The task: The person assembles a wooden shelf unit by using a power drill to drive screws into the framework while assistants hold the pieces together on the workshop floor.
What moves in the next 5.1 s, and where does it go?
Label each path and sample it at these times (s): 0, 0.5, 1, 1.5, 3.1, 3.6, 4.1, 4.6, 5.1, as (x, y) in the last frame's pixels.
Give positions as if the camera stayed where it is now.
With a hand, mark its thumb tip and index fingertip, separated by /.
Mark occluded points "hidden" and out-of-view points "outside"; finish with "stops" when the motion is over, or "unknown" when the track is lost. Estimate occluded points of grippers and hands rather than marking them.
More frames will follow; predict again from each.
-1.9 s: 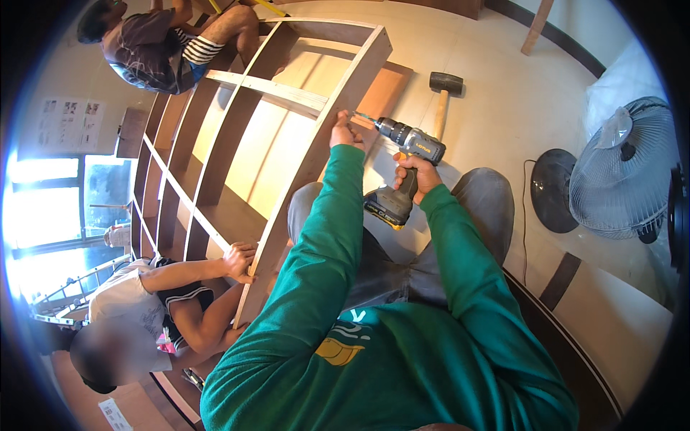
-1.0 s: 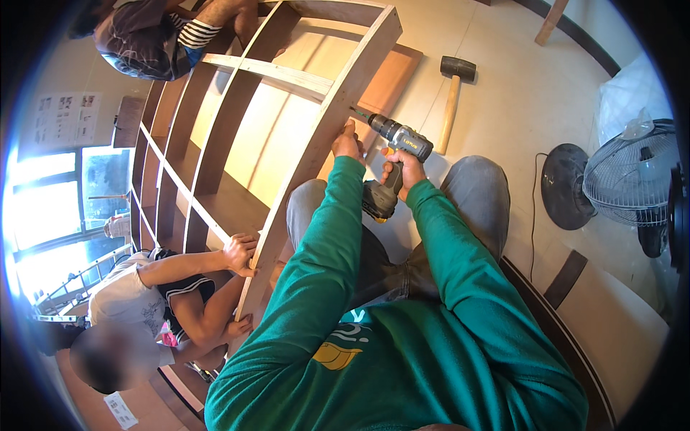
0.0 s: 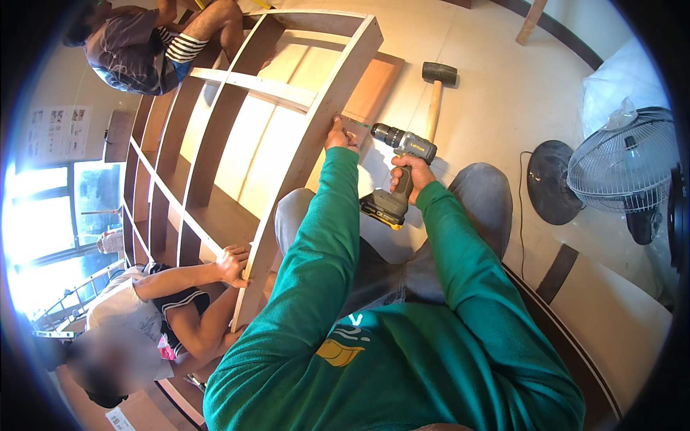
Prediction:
grey and yellow cordless drill: (410, 150) (399, 147) (394, 145) (394, 145) (409, 118) (414, 130) (396, 137) (409, 135) (380, 146)
long plywood side board of the shelf frame: (286, 183) (286, 183) (286, 183) (286, 183) (286, 183) (286, 183) (286, 183) (286, 183) (262, 240)
handful of dark screws: hidden (347, 160) (338, 149) hidden hidden (270, 184) (283, 298) hidden hidden
left hand: (335, 115)/(342, 123) (342, 150)/(344, 153) (324, 131)/(336, 139) (333, 126)/(341, 133) (338, 146)/(340, 149) (264, 168)/(272, 178) (266, 302)/(279, 287) (257, 297)/(269, 280) (261, 295)/(275, 280)
right hand: (397, 161)/(396, 163) (388, 160)/(380, 157) (383, 158)/(375, 156) (382, 157)/(375, 155) (402, 131)/(404, 126) (397, 138)/(402, 135) (384, 136)/(398, 129) (385, 159)/(414, 161) (310, 121)/(331, 126)

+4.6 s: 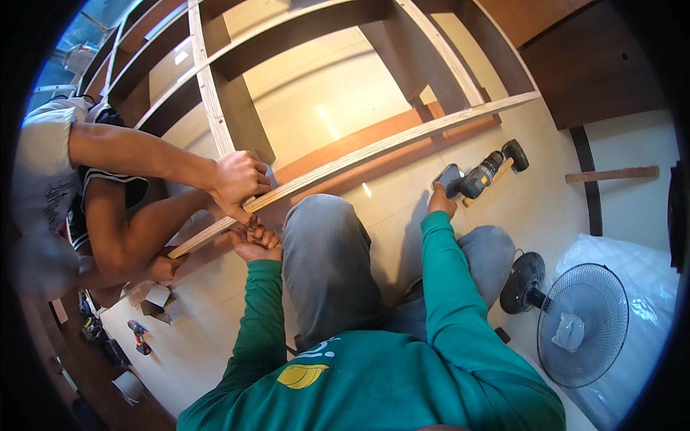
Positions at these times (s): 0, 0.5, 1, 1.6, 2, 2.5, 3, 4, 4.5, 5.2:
long plywood side board of the shelf frame: (318, 178) (315, 180) (269, 200) (272, 199) (275, 194) (271, 199) (282, 191) (309, 175) (323, 179) (325, 177)
left hand: (222, 231)/(252, 220) (228, 231)/(260, 225) (223, 229)/(260, 216) (226, 212)/(258, 207) (231, 216)/(262, 206) (229, 217)/(247, 229) (204, 341)/(214, 338) (204, 286)/(216, 289) (226, 236)/(221, 245) (222, 236)/(221, 242)
right hand: (437, 181)/(450, 199) (465, 119)/(445, 126) (454, 112)/(443, 115) (447, 109)/(435, 107) (452, 117)/(429, 113) (448, 119)/(427, 114) (441, 120)/(425, 115) (442, 123)/(432, 118) (463, 139)/(439, 126) (470, 138)/(442, 123)

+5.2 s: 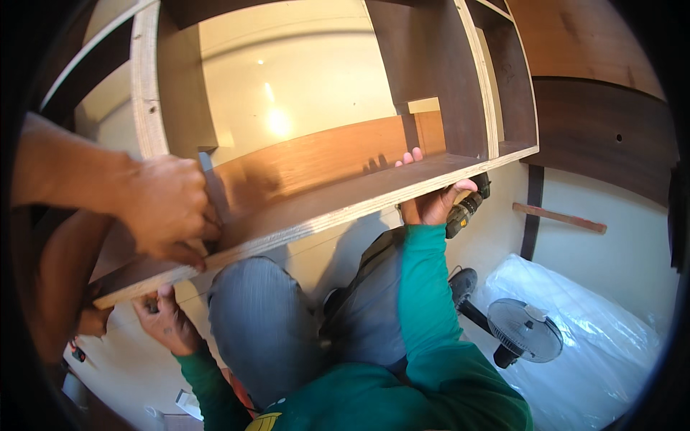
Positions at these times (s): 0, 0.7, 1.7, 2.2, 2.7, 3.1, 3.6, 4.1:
long plywood side board of the shelf frame: (307, 219) (223, 219) (198, 224) (197, 230) (176, 260) stops
left hand: (157, 281)/(154, 284) (161, 256)/(152, 271) (147, 266)/(147, 265) (142, 279)/(142, 274) (142, 296)/(146, 295) (244, 325)/(241, 317) (342, 320)/(348, 317) (283, 271)/(299, 277)
right hand: (474, 187)/(439, 151) (463, 162)/(430, 135) (459, 152)/(435, 134) (464, 160)/(433, 141) (425, 209)/(396, 183) (432, 214)/(424, 206) (415, 206)/(409, 210) (458, 210)/(456, 210)

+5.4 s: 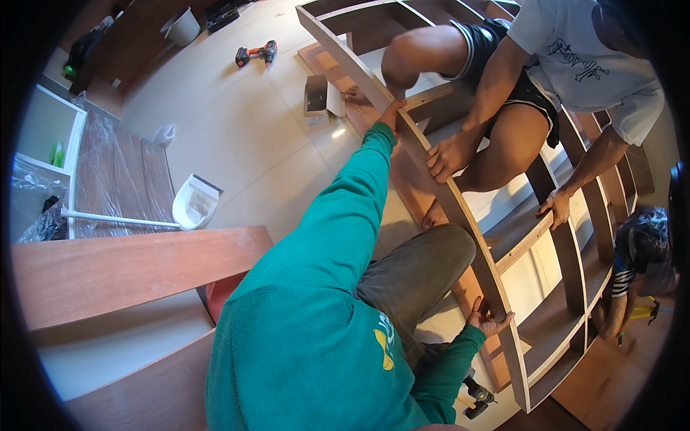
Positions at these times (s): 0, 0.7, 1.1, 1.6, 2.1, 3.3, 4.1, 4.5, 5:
grey and yellow cordless drill: (477, 392) (477, 392) (477, 392) (477, 392) (475, 385) (455, 388) (507, 414) (473, 377) (457, 371)
long plywood side board of the shelf frame: (464, 218) (469, 233) (461, 232) stops
handful of dark screws: hidden hidden hidden hidden (456, 327) (452, 316) (465, 305) (467, 286) (466, 287)
left hand: (404, 102)/(400, 117) (410, 102)/(408, 111) (363, 112)/(357, 119) (381, 46)/(387, 47) (471, 326)/(466, 332) (467, 314)/(459, 319) (480, 298)/(467, 304) (480, 274)/(473, 285) (480, 272)/(473, 281)
right hand: (514, 313)/(500, 302) (516, 316)/(502, 307) (494, 329)/(485, 321) (470, 368)/(468, 361) (474, 367)/(468, 371) (453, 373)/(450, 375) (500, 395)/(498, 396) (453, 362)/(477, 353) (441, 365)/(459, 349)

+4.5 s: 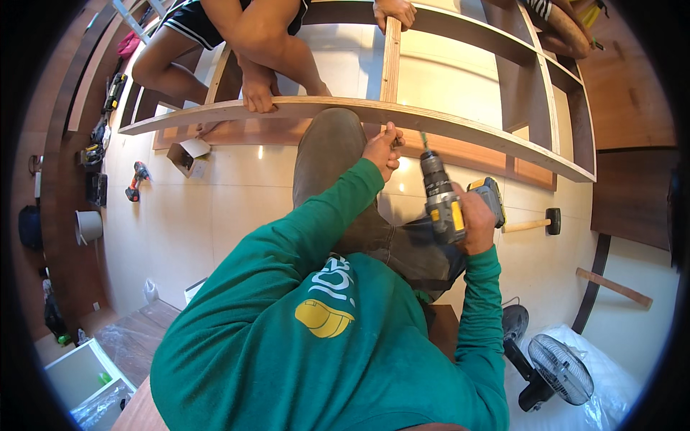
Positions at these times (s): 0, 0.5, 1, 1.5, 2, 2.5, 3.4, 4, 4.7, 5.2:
grey and yellow cordless drill: (446, 207) (426, 214) (416, 211) (405, 211) (404, 207) (405, 202) (419, 202) (410, 206) stops
right hand: (448, 212)/(455, 181) (444, 224)/(438, 194) (440, 221)/(433, 191) (427, 226)/(424, 189) (426, 223)/(423, 190) (426, 226)/(425, 188) (430, 203)/(423, 189) (419, 203)/(417, 196) stops

